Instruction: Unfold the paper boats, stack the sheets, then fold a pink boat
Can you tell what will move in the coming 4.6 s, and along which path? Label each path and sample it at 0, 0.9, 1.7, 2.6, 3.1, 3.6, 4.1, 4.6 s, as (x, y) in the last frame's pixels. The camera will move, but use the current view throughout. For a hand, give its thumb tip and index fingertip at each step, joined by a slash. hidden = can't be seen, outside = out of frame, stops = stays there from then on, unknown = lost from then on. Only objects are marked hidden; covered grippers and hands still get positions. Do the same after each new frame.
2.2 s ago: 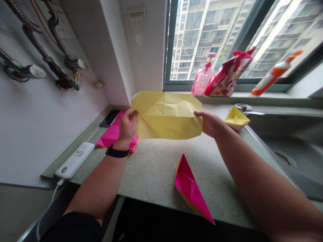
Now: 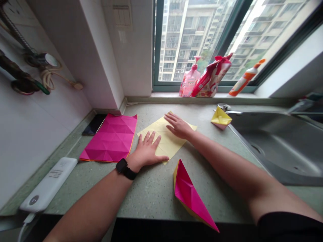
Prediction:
pale yellow creased paper sheet: (167, 136) (168, 135) (167, 135) (161, 132) (112, 130) (114, 138) (119, 136) (117, 137)
left hand: (169, 159)/(160, 137) (169, 161)/(160, 137) (159, 127)/(149, 127) (154, 115)/(150, 118) (101, 127)/(92, 134) (99, 130)/(95, 128) (130, 132)/(124, 124) (131, 135)/(125, 124)
right hand: (165, 127)/(162, 119) (170, 138)/(169, 128) (173, 134)/(174, 125) (178, 128)/(178, 118) (180, 126)/(179, 116) (179, 127)/(179, 117) stops

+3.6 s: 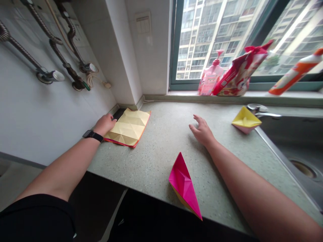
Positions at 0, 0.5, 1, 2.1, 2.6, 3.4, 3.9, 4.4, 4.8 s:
magenta paper boat / sheet: (184, 183) (184, 183) (184, 183) (184, 183) (184, 183) (184, 183) (174, 162) (174, 155) (180, 159)
orange paper boat: (181, 200) (181, 200) (181, 200) (181, 200) (181, 200) (181, 200) (174, 185) (180, 164) (176, 172)
left hand: (119, 120)/(116, 118) (142, 125)/(139, 117) (143, 127)/(139, 118) (120, 143)/(124, 137) (121, 143)/(124, 142) (165, 137)/(154, 140) (171, 146)/(166, 152) (170, 137)/(168, 145) (175, 142)/(173, 145)
right hand: (190, 125)/(192, 115) (189, 125)/(192, 116) (189, 127)/(191, 117) (187, 127)/(189, 117) (187, 128)/(188, 118) (187, 128)/(188, 117) (187, 126)/(186, 118) (173, 138)/(172, 139) (174, 135)/(172, 135)

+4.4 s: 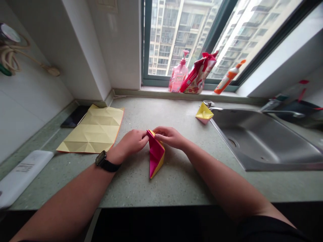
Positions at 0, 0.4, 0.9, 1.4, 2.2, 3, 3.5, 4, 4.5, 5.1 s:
magenta paper boat / sheet: (155, 154) (160, 157) (160, 152) (155, 146) (152, 140) (141, 128) (148, 131) (150, 129) (148, 128) (147, 123)
orange paper boat: (161, 161) (158, 170) (158, 167) (153, 159) (161, 140) (164, 167) stops
left hand: (149, 136)/(148, 144) (155, 140)/(153, 143) (155, 144)/(154, 148) (151, 136)/(149, 140) (151, 126)/(146, 129) (135, 117)/(131, 121) (139, 123)/(138, 127) (141, 124)/(139, 127) (139, 123)/(138, 125) (142, 123)/(139, 126)
right hand: (153, 137)/(151, 137) (153, 134)/(150, 133) (160, 123)/(155, 129) (159, 125)/(157, 130) (159, 127)/(156, 130) (158, 128)/(155, 128) (153, 128)/(151, 127) (151, 119)/(149, 120) (147, 118)/(147, 119) (158, 110)/(160, 110)

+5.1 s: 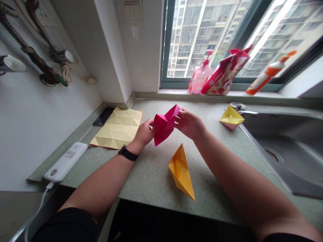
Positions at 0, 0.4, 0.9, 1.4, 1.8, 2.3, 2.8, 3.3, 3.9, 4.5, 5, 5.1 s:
magenta paper boat / sheet: (166, 125) (172, 128) (164, 120) (164, 122) (159, 123) (161, 116) (163, 116) (166, 108) (169, 111) (169, 125) (169, 128) (169, 128)
left hand: (160, 125)/(157, 127) (163, 122)/(161, 127) (155, 115)/(156, 121) (157, 117)/(158, 118) (150, 112)/(158, 116) (151, 112)/(156, 116) (155, 117)/(159, 116) (144, 112)/(147, 112) (159, 127)/(166, 125) (156, 137)/(165, 138) (169, 148)/(164, 129) (169, 148)/(164, 129)
right hand: (177, 113)/(179, 113) (187, 108)/(186, 111) (169, 118)/(167, 117) (169, 117)/(169, 116) (167, 120)/(165, 119) (173, 114)/(170, 113) (173, 111)/(172, 110) (184, 105)/(183, 103) (208, 102)/(207, 101) (176, 117)/(173, 119) (166, 132)/(163, 126) (165, 130)/(163, 122)

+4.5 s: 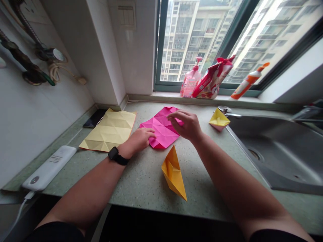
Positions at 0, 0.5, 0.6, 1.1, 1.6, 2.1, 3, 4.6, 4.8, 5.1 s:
magenta paper boat / sheet: (163, 127) (162, 130) (162, 130) (162, 130) (163, 129) (161, 128) (164, 129) (112, 128) stops
left hand: (149, 139)/(158, 140) (162, 149)/(157, 131) (162, 149)/(157, 131) (162, 150)/(158, 132) (163, 149)/(159, 132) (163, 149)/(158, 131) (146, 130)/(143, 122) (96, 129)/(91, 133) (97, 132)/(93, 134) (95, 129)/(91, 133)
right hand: (168, 119)/(166, 121) (159, 134)/(156, 128) (159, 132)/(156, 124) (162, 118)/(164, 111) (179, 115)/(183, 108) (164, 128)/(166, 119) (183, 121)/(181, 123) (187, 115)/(186, 113) stops

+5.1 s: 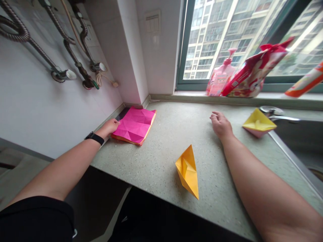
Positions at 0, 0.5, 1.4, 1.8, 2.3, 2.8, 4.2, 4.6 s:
orange paper boat: (188, 171) (188, 171) (188, 171) (188, 171) (188, 171) (188, 171) (173, 145) (175, 142)
left hand: (122, 124)/(119, 126) (121, 125)/(118, 125) (148, 129)/(147, 120) (148, 130)/(147, 120) (148, 130)/(148, 120) (139, 121)/(136, 114) (172, 128)/(172, 129) (171, 127)/(172, 128)
right hand: (211, 116)/(210, 113) (211, 115)/(210, 113) (213, 116)/(212, 114) (207, 110)/(204, 111) (183, 127)/(180, 126) (184, 136)/(182, 130) (182, 134)/(178, 136) (181, 133)/(177, 134)

